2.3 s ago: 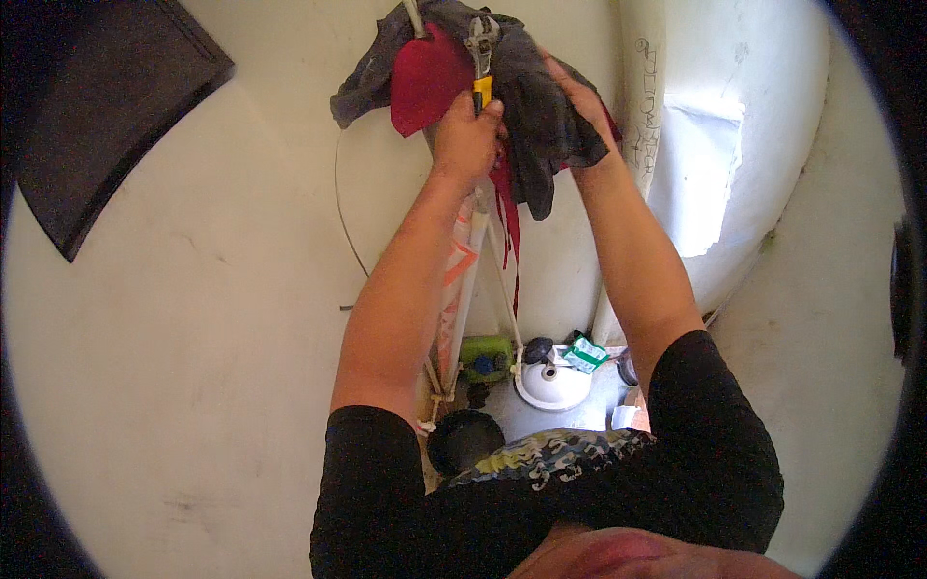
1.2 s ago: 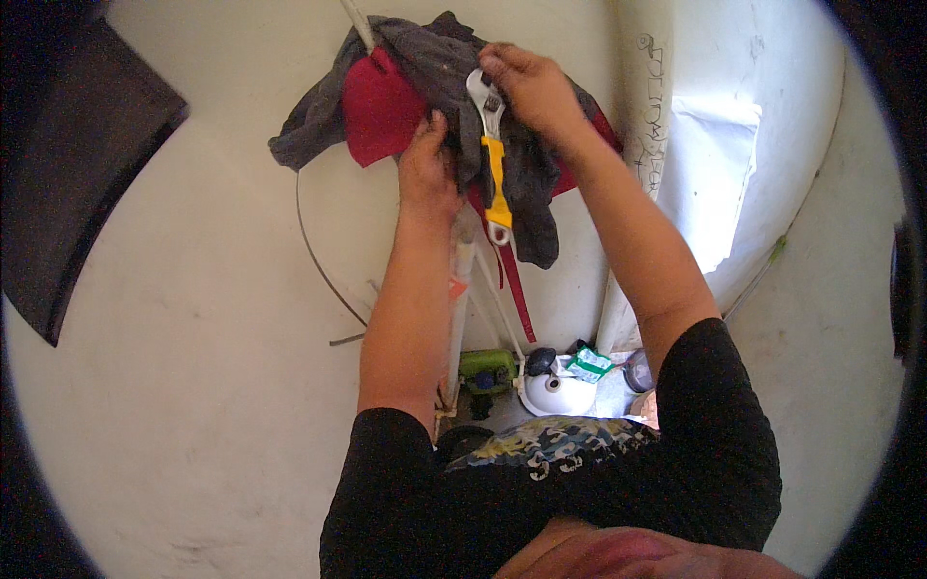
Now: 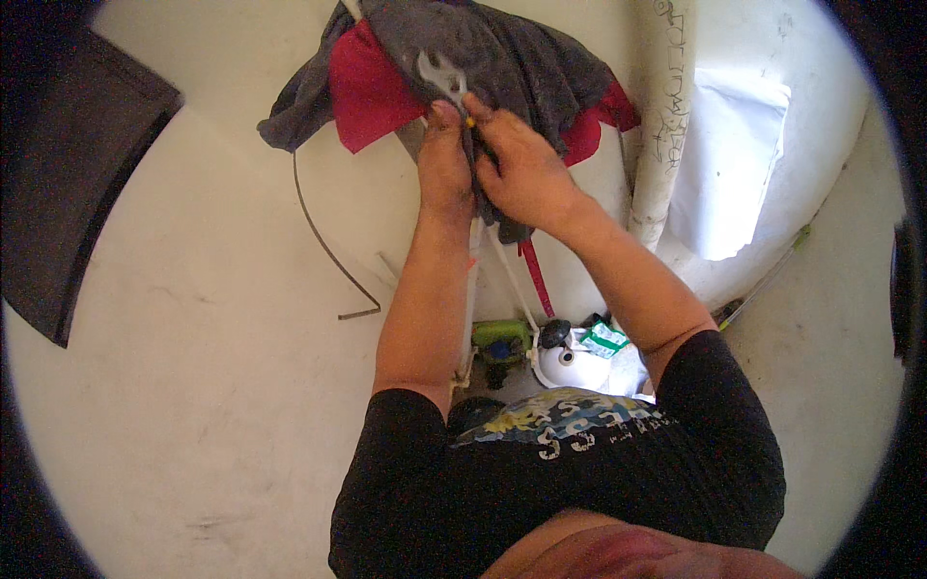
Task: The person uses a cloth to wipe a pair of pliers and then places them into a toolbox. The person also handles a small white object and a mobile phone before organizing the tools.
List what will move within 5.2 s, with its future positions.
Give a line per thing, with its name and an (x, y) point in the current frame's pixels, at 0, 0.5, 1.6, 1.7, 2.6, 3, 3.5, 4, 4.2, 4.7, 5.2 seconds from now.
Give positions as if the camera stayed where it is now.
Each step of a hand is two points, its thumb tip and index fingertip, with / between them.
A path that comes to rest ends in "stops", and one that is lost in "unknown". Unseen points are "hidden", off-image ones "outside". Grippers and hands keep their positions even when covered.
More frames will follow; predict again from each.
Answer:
adjustable wrench with yellow and black handle: (471, 123) (547, 191) (457, 137) (445, 123) (460, 122) (455, 105) (448, 84) (436, 99) (435, 98) (455, 133) (459, 135)
dark gray cloth: (485, 84) (469, 101) (472, 95) (473, 100) (491, 92) (471, 82) (492, 82) (481, 78) (487, 81) (478, 69) (486, 85)
left hand: (435, 101)/(463, 93) (410, 137)/(445, 111) (428, 88)/(424, 78) (429, 94)/(430, 85) (445, 112)/(439, 101) (432, 103)/(452, 92) (444, 80)/(445, 69) (419, 77)/(418, 66) (417, 81)/(428, 78) (439, 87)/(434, 77) (422, 91)/(438, 78)
right hand: (482, 153)/(470, 102) (559, 228)/(533, 173) (480, 86)/(474, 82) (467, 94)/(456, 90) (479, 143)/(479, 113) (474, 149)/(485, 112) (481, 141)/(487, 113) (464, 150)/(469, 118) (466, 154)/(465, 113) (484, 152)/(483, 148) (504, 170)/(503, 165)

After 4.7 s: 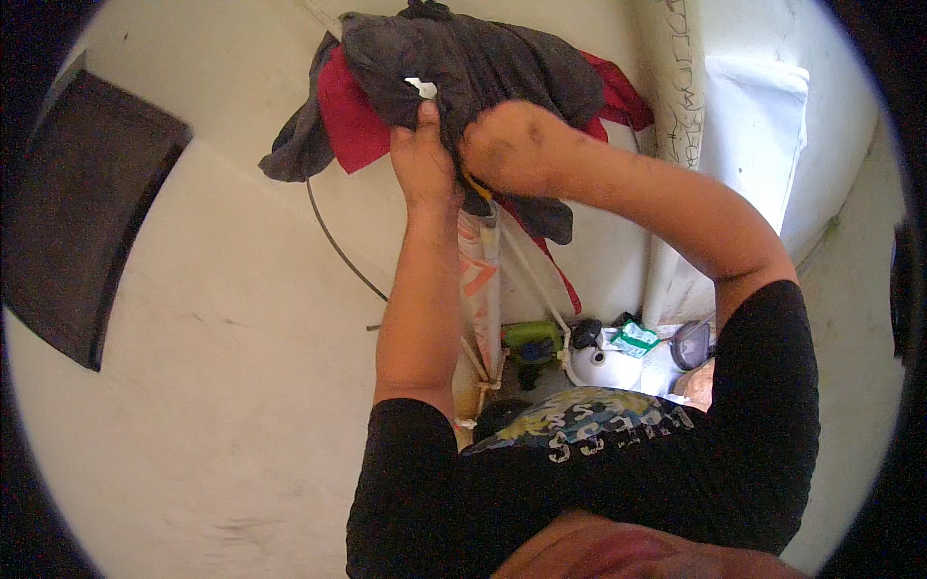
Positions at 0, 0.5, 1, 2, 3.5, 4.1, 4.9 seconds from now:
adjustable wrench with yellow and black handle: (455, 148) (458, 150) (459, 118) (471, 134) (455, 117) (477, 144) (461, 105)
dark gray cloth: (471, 80) (482, 96) stops
left hand: (432, 104)/(428, 92) (414, 110)/(432, 93) (450, 121)/(444, 105) (440, 123)/(435, 101) (427, 94)/(422, 84) (411, 100)/(434, 82) (452, 101)/(433, 82)
right hand: (487, 166)/(486, 161) (508, 183)/(507, 177) (463, 155)/(465, 106) (482, 159)/(488, 110) (501, 179)/(497, 130) (499, 168)/(487, 138) (486, 177)/(486, 120)

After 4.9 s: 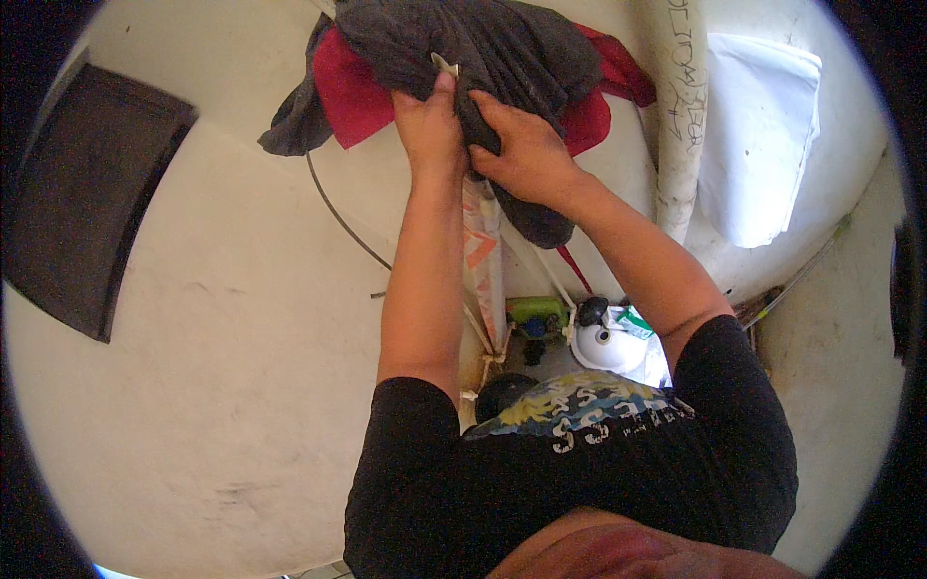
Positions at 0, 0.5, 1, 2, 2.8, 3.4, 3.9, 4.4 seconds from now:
adjustable wrench with yellow and black handle: (453, 78) (466, 90) (454, 88) (472, 124) (430, 117) (421, 389) (434, 514) (432, 563)
dark gray cloth: (485, 65) (484, 70) (480, 76) (484, 87) (481, 88) (490, 118) stops
left hand: (444, 75)/(426, 57) (390, 94)/(416, 58) (425, 72)/(426, 66) (418, 97)/(408, 82) (362, 94)/(369, 91) (355, 379)/(369, 374) outside outside
right hand: (478, 148)/(479, 92) (492, 140)/(492, 86) (484, 153)/(476, 98) (491, 157)/(489, 105) (511, 151)/(503, 125) (461, 404)/(444, 402) (457, 517)/(448, 512) (440, 563)/(444, 562)

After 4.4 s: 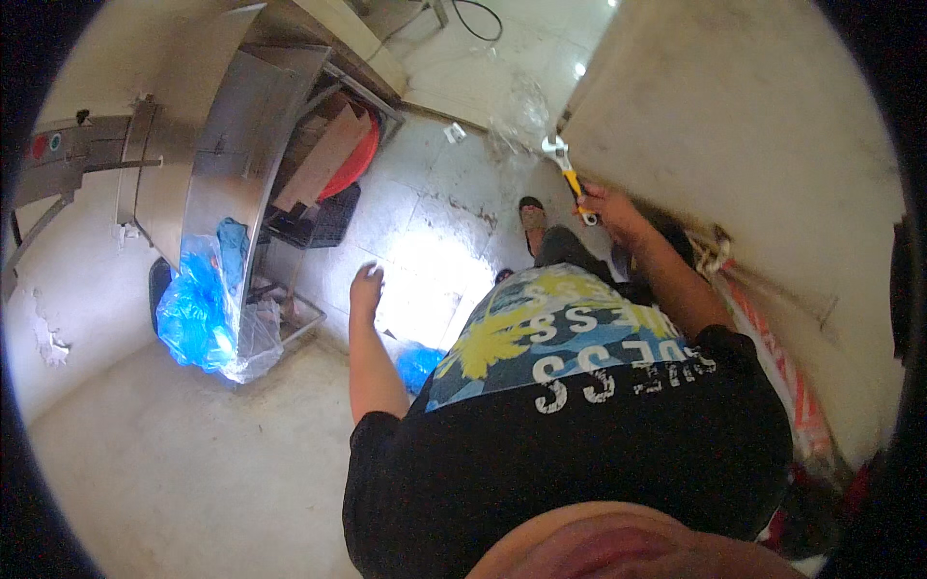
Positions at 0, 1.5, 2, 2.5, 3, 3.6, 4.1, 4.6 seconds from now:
adjustable wrench with yellow and black handle: (572, 179) outside outside outside outside hidden hidden hidden
left hand: (380, 270)/(375, 263) outside outside outside outside outside unknown
right hand: (577, 200)/(569, 197) outside outside outside outside unknown

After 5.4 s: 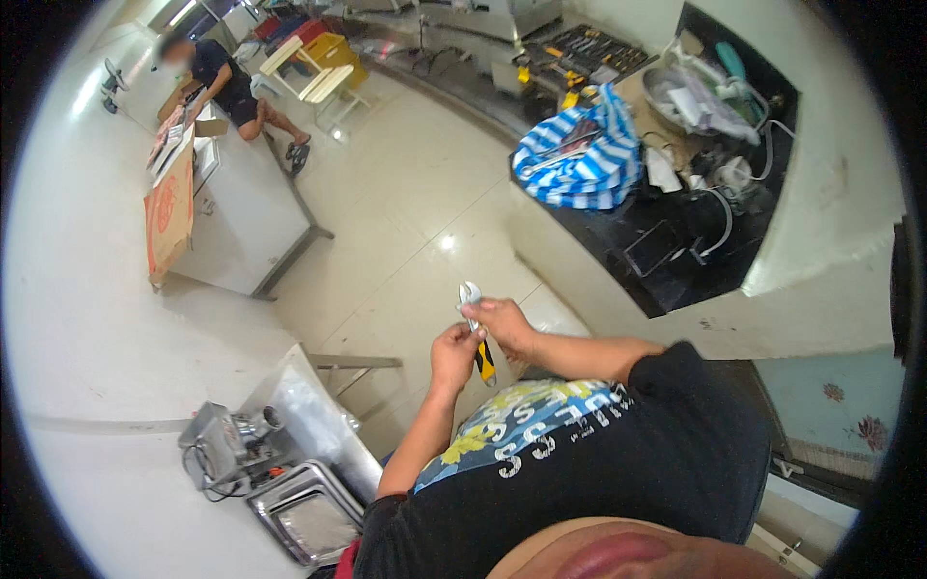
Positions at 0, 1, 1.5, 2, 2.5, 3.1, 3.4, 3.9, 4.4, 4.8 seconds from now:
adjustable wrench with yellow and black handle: (479, 336) (428, 139) (410, 96) (440, 61) (472, 48) (478, 38) (456, 40) (403, 78) (393, 87) (396, 84)
left hand: (481, 333)/(478, 335) (433, 138)/(433, 141) (413, 93)/(412, 97) (443, 59)/(443, 62) (476, 45)/(474, 48) (481, 37)/(477, 40) (457, 38)/(456, 41) (407, 73)/(406, 78) (397, 83)/(396, 88) (399, 80)/(398, 84)
right hand: (464, 313)/(464, 318) (438, 115)/(434, 124) (418, 84)/(416, 89) (450, 48)/(450, 54) (483, 39)/(480, 46) (486, 29)/(483, 35) (494, 13)/(496, 17) outside stops

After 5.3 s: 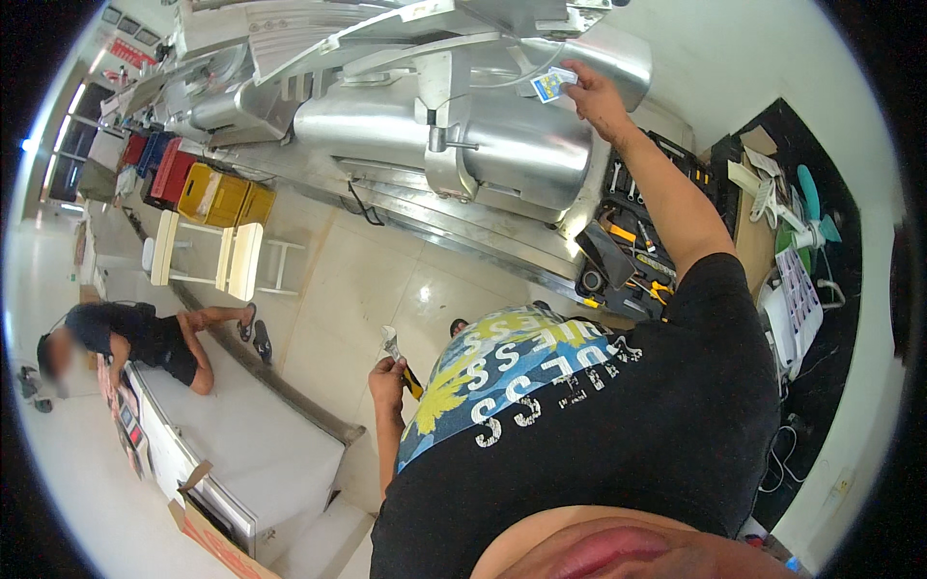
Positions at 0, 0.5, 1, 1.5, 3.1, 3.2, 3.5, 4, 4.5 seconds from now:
small white and blue packet: (550, 85) (555, 101) (553, 98) (555, 91) (559, 98) (561, 99) (562, 99) (570, 86) (532, 86)
right hand: (565, 89)/(561, 68) (566, 103)/(553, 81) (564, 99)/(553, 78) (567, 92)/(558, 76) (571, 94)/(560, 79) (572, 95)/(560, 79) (572, 95)/(560, 78) (578, 84)/(571, 70) (553, 92)/(534, 86)

